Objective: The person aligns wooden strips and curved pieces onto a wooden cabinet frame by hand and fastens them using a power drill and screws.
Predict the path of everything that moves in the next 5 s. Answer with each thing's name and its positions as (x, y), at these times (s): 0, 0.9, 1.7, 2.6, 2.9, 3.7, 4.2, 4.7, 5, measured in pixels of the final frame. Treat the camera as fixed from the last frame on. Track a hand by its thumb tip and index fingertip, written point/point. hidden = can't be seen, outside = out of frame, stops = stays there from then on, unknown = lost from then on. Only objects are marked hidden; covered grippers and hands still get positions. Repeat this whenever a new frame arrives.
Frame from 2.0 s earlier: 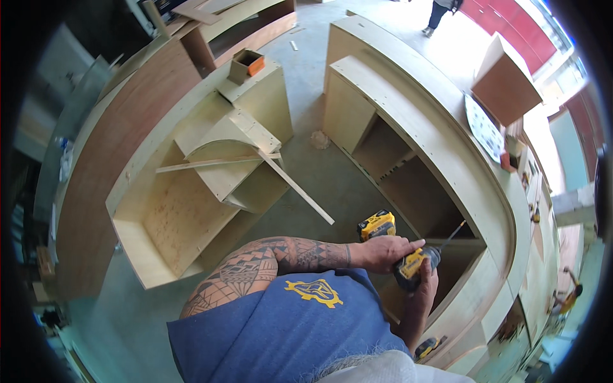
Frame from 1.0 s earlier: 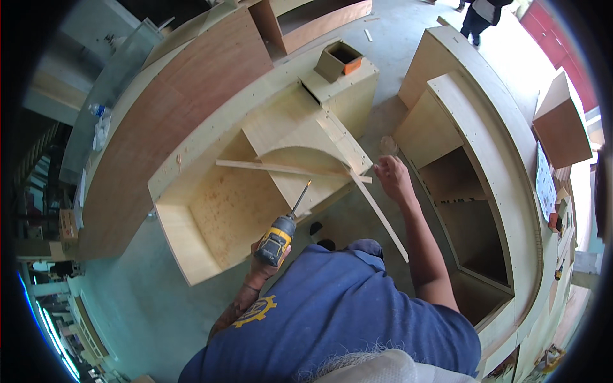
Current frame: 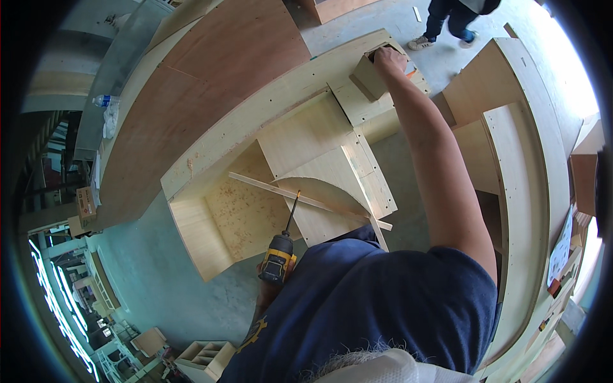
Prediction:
yellow and black cordless drill: (278, 260) (267, 248) (258, 251) (262, 251) (252, 224) (273, 129) stops
small dark screw: hidden hidden (323, 187) (328, 196) (313, 150) (292, 55) stops
left hand: (292, 243)/(288, 236) (284, 247)/(281, 243) (280, 236)/(279, 236) (282, 238)/(285, 241) (277, 213)/(280, 213) (277, 126)/(269, 116) (303, 164)/(286, 150) (331, 155)/(331, 148) (331, 155)/(330, 148)
right hand: (381, 54)/(381, 54) (362, 111)/(367, 100) (334, 172)/(330, 172) (334, 181)/(329, 183) (337, 170)/(340, 164) (346, 172)/(350, 167) stops

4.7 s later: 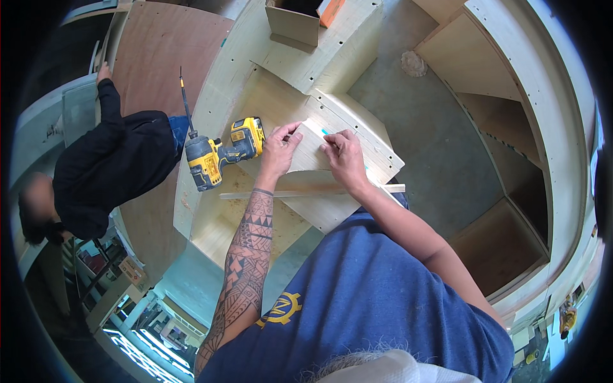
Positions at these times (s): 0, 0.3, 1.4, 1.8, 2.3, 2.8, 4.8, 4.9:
short wooden strip with teal marks: (325, 132) (324, 133) (325, 133) (323, 133) (324, 133) (340, 149) (318, 128) (314, 128)
right hand: (324, 144)/(326, 136) (324, 145)/(326, 136) (322, 147)/(325, 137) (323, 146)/(324, 137) (322, 146)/(325, 137) (369, 193)/(371, 168) (315, 137)/(319, 132) (314, 137)/(318, 132)

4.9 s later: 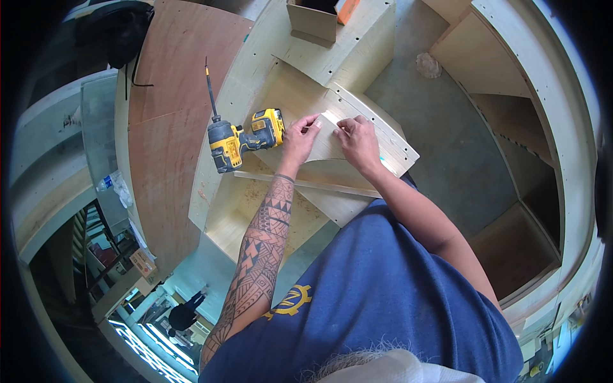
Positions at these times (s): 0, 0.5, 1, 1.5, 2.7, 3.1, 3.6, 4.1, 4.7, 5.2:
yellow and black cordless drill: (235, 144) (237, 142) (224, 162) (274, 218) (276, 187) (272, 166) (275, 157) (281, 152) (285, 154) (264, 205)
short wooden strip with teal marks: (336, 121) (348, 125) (350, 125) (347, 129) (342, 127) (341, 124) (339, 124) (339, 123) (339, 123) (345, 126)
small dark screw: (206, 60) (212, 58) (214, 56) (315, 128) (329, 124) (333, 122) (333, 121) (333, 120) (320, 118) (320, 118)
left hand: (319, 122)/(317, 113) (264, 135)/(243, 127) (248, 143)/(232, 131) (293, 213)/(286, 198) (293, 194)/(282, 188) (285, 179)/(276, 171) (286, 175)/(276, 165) (291, 170)/(281, 166) (297, 169)/(288, 168) (287, 195)/(284, 190)
right hand: (337, 129)/(341, 125) (343, 128)/(351, 118) (343, 127)/(352, 117) (340, 129)/(348, 121) (339, 130)/(343, 125) stops

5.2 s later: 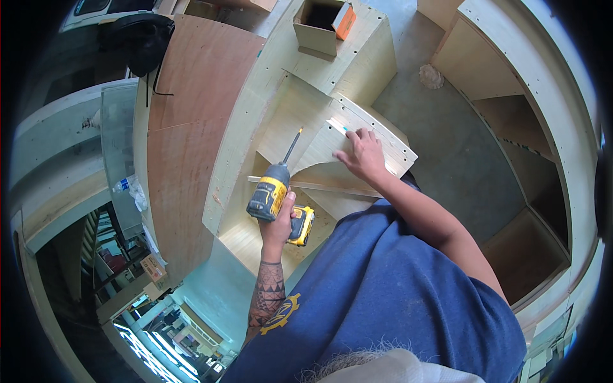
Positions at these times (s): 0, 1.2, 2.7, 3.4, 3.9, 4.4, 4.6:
yellow and black cordless drill: (271, 194) (304, 274) (312, 248) (307, 231) (305, 220) (302, 215) (301, 212)
small dark screw: hidden hidden (346, 156) (359, 167) (358, 156) stops
left hand: (293, 192)/(291, 189) (312, 265)/(304, 261) (328, 249)/(321, 248) (327, 236)/(322, 232) (325, 224)/(318, 221) (320, 221)/(313, 220) (320, 218)/(312, 216)
right hand: (344, 150)/(350, 132) (317, 18)/(320, 11) (348, 146)/(347, 147) (364, 158)/(359, 158) (364, 166)/(368, 163) (374, 162)/(375, 155) (374, 162)/(375, 155)

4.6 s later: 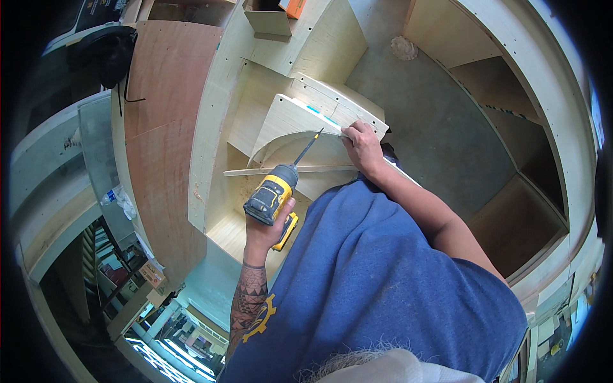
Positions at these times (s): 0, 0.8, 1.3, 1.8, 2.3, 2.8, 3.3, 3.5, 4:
yellow and black cordless drill: (272, 195) (272, 181) (273, 167) (284, 158) (281, 159) (249, 199) (226, 257) (200, 248) (174, 173)
curved plywood piece: (285, 119) (284, 120) (285, 120) (284, 120) (285, 117) (287, 114) (311, 114) (328, 120) (396, 156)
left hand: (291, 200)/(283, 198) (288, 193)/(278, 185) (289, 185)/(279, 176) (300, 180)/(289, 170) (301, 174)/(293, 177) (280, 190)/(274, 183) (245, 222)/(237, 221) (215, 207)/(208, 206) (183, 144)/(182, 146)
right hand: (344, 137)/(344, 130) (343, 138)/(344, 133) (344, 140)/(344, 134) (344, 141)/(344, 134) (344, 142)/(342, 134) (344, 136)/(345, 128) (381, 130)/(384, 127) (395, 140)/(398, 138) (438, 187)/(441, 180)

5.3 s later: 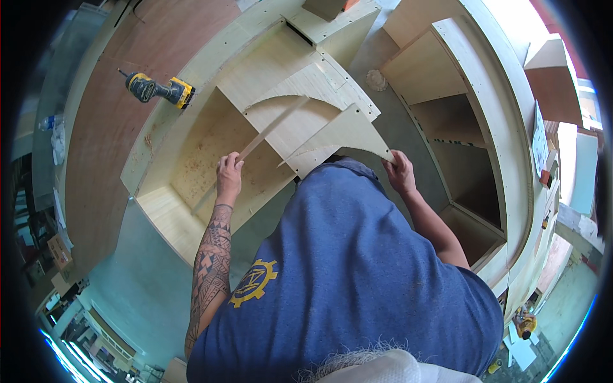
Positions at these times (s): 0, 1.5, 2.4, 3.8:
curved plywood piece: (349, 129) (323, 133) (334, 133) (327, 126)
long thin wooden strip: (251, 148) (250, 197) (257, 181) (263, 171)
left hand: (243, 160)/(239, 153) (262, 187)/(260, 179) (271, 165)/(271, 158) (270, 174)/(268, 163)
right hand: (383, 157)/(388, 151) (362, 153)/(359, 139) (367, 157)/(367, 140) (305, 156)/(295, 131)

